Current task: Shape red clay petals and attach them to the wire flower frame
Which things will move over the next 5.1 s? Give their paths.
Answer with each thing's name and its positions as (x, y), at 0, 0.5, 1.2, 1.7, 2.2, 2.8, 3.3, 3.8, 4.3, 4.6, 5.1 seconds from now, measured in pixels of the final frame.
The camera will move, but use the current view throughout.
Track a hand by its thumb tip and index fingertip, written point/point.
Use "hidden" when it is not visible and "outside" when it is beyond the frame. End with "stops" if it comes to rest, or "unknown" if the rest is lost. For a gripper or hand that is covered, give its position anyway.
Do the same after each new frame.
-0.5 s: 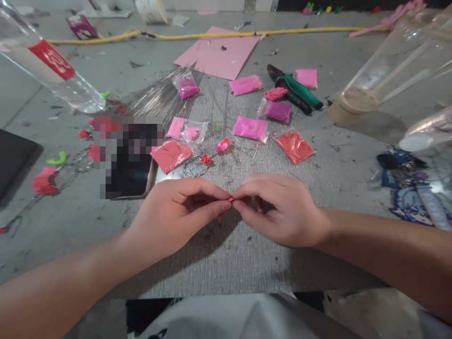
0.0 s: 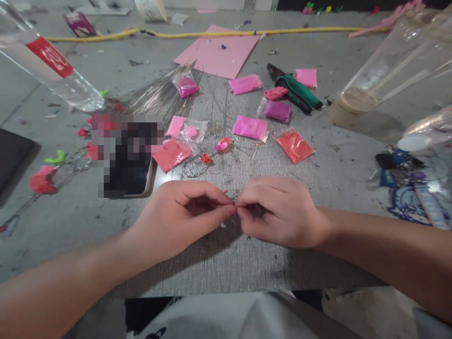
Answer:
small red clay rosebud: hidden hidden hidden hidden (222, 193) (222, 193) (223, 192) (225, 191) (231, 201) (234, 208) (236, 211)
small red clay scrap: (235, 204) (225, 191) (225, 191) (225, 191) (225, 191) hidden hidden hidden hidden hidden hidden
left hand: (233, 209)/(234, 212) (209, 189)/(213, 189) (221, 194)/(223, 201) (233, 214)/(229, 230) (226, 227)/(228, 235) (219, 203)/(220, 205) (223, 197)/(224, 195) (222, 191)/(225, 193) (233, 201)/(231, 206) (235, 206)/(239, 212) (235, 207)/(241, 213)
right hand: (243, 207)/(244, 215) (242, 190)/(241, 194) (236, 209)/(236, 209) (234, 223)/(222, 216) (231, 227)/(227, 224) (243, 198)/(245, 196) (230, 198)/(231, 196) (240, 188)/(239, 187) (248, 222)/(240, 221) (242, 224)/(240, 226) (240, 221)/(244, 233)

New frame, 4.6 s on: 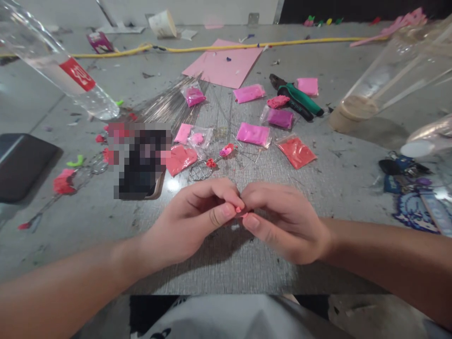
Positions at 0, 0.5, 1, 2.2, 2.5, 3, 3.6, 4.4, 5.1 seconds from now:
small red clay rosebud: (238, 209) (239, 212) (242, 212) (244, 230) (241, 224) (242, 226) (236, 218) (231, 210) (231, 210)
left hand: (239, 207)/(242, 213) (239, 208)/(244, 214) (241, 215)/(250, 217) (244, 230)/(248, 238) (243, 220)/(245, 232) (245, 230)/(254, 231) (223, 210)/(235, 212) (214, 194)/(217, 192) (236, 206)/(230, 210)
right hand: (245, 225)/(243, 227) (244, 222)/(247, 234) (244, 219)/(246, 228) (245, 241)/(257, 245) (243, 235)/(256, 242) (242, 236)/(251, 237) (254, 182)/(261, 202) (247, 192)/(248, 195) (239, 206)/(235, 207)

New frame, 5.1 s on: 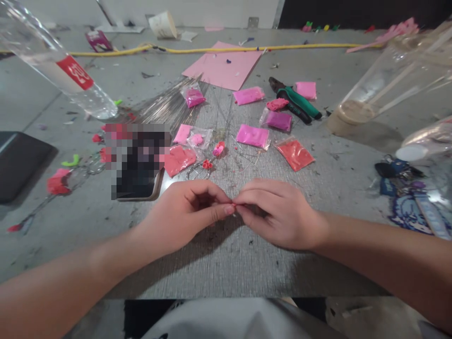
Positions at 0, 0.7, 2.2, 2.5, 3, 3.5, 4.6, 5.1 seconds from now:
small red clay rosebud: (230, 211) (230, 211) hidden hidden hidden (231, 206) (234, 200) (237, 212)
small red clay scrap: (233, 203) hidden (222, 190) stops
red clay petal: hidden hidden (231, 216) (229, 214) (245, 186) (247, 184) (256, 230) (260, 238)
left hand: (236, 208)/(229, 211) (219, 198)/(227, 198) (233, 218)/(226, 228) (226, 215)/(223, 222) (227, 215)/(230, 210) (228, 207)/(233, 209) (232, 199)/(235, 205) (238, 210)/(241, 220)
right hand: (239, 208)/(234, 209) (247, 192)/(250, 204) (232, 224)/(226, 216) (230, 219)/(228, 216) (242, 193)/(246, 193) (248, 187)/(252, 190) (255, 237)/(245, 233) (264, 249)/(242, 235)

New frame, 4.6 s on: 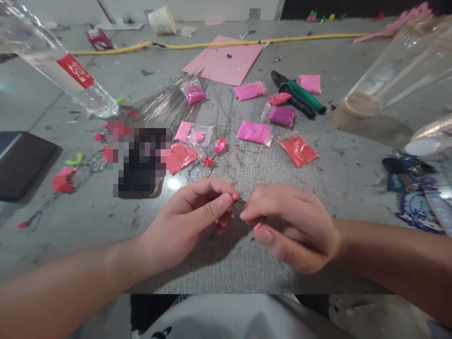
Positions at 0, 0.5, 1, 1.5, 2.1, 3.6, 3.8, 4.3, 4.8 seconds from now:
small red clay rosebud: (235, 197) (237, 208) (236, 208) (237, 212) (240, 211) (243, 216) (243, 218) (246, 231) (245, 232)
red clay petal: (257, 227) (261, 234) (260, 235) (258, 237) (247, 217) hidden hidden hidden hidden
left hand: (233, 196)/(235, 202) (239, 206)/(242, 217) (237, 203)/(242, 212) (243, 214)/(245, 216) (241, 210)/(246, 214) (240, 221)/(244, 218) (241, 221)/(243, 221) (247, 233)/(254, 238) (244, 233)/(253, 238)
right hand: (256, 234)/(246, 230) (265, 246)/(243, 232) (258, 247)/(238, 230) (260, 250)/(239, 235) (248, 225)/(254, 235) (246, 223)/(252, 237) (244, 226)/(252, 239) (249, 236)/(267, 249) (249, 239)/(266, 248)

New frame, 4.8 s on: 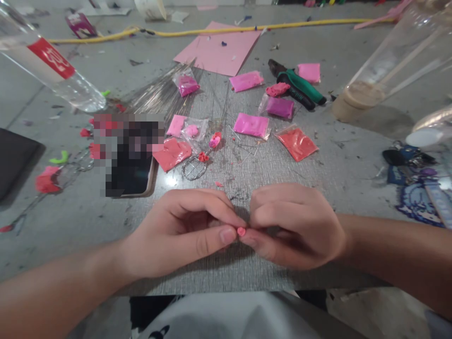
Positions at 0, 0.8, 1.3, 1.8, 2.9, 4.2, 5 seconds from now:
small red clay rosebud: (242, 232) (246, 242) (242, 238) (236, 214) (230, 207) (230, 207) hidden
left hand: (241, 234)/(250, 239) (250, 249)/(258, 253) (243, 244)/(251, 245) (234, 216)/(242, 220) (217, 191)/(220, 190) (220, 193)/(228, 188) (231, 210)/(232, 222)
right hand: (246, 240)/(264, 248) (249, 248)/(280, 257) (249, 245)/(273, 253) (251, 224)/(261, 233) (239, 193)/(238, 193) (239, 185)/(241, 194) (240, 224)/(226, 225)

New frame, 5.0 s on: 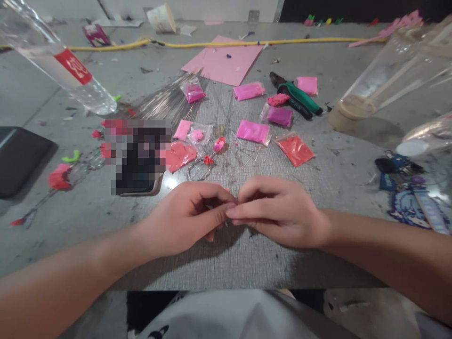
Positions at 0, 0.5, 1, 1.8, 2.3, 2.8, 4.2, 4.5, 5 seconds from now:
small red clay rosebud: hidden hidden hidden hidden hidden (233, 196) (238, 207) (241, 213) (242, 216)
left hand: (233, 209)/(234, 220) (234, 211)/(234, 219) (231, 209)/(232, 218) (226, 207)/(235, 205) (228, 211)/(237, 205) (229, 194)/(238, 196) (235, 208)/(248, 210) (242, 215)/(257, 213) (241, 215)/(255, 219)
right hand: (242, 221)/(229, 222) (238, 219)/(233, 218) (237, 213)/(232, 214) (244, 203)/(257, 200) (250, 179)/(262, 189) (256, 180)/(261, 198) (238, 215)/(255, 231) (242, 224)/(258, 237) (242, 227)/(257, 241)

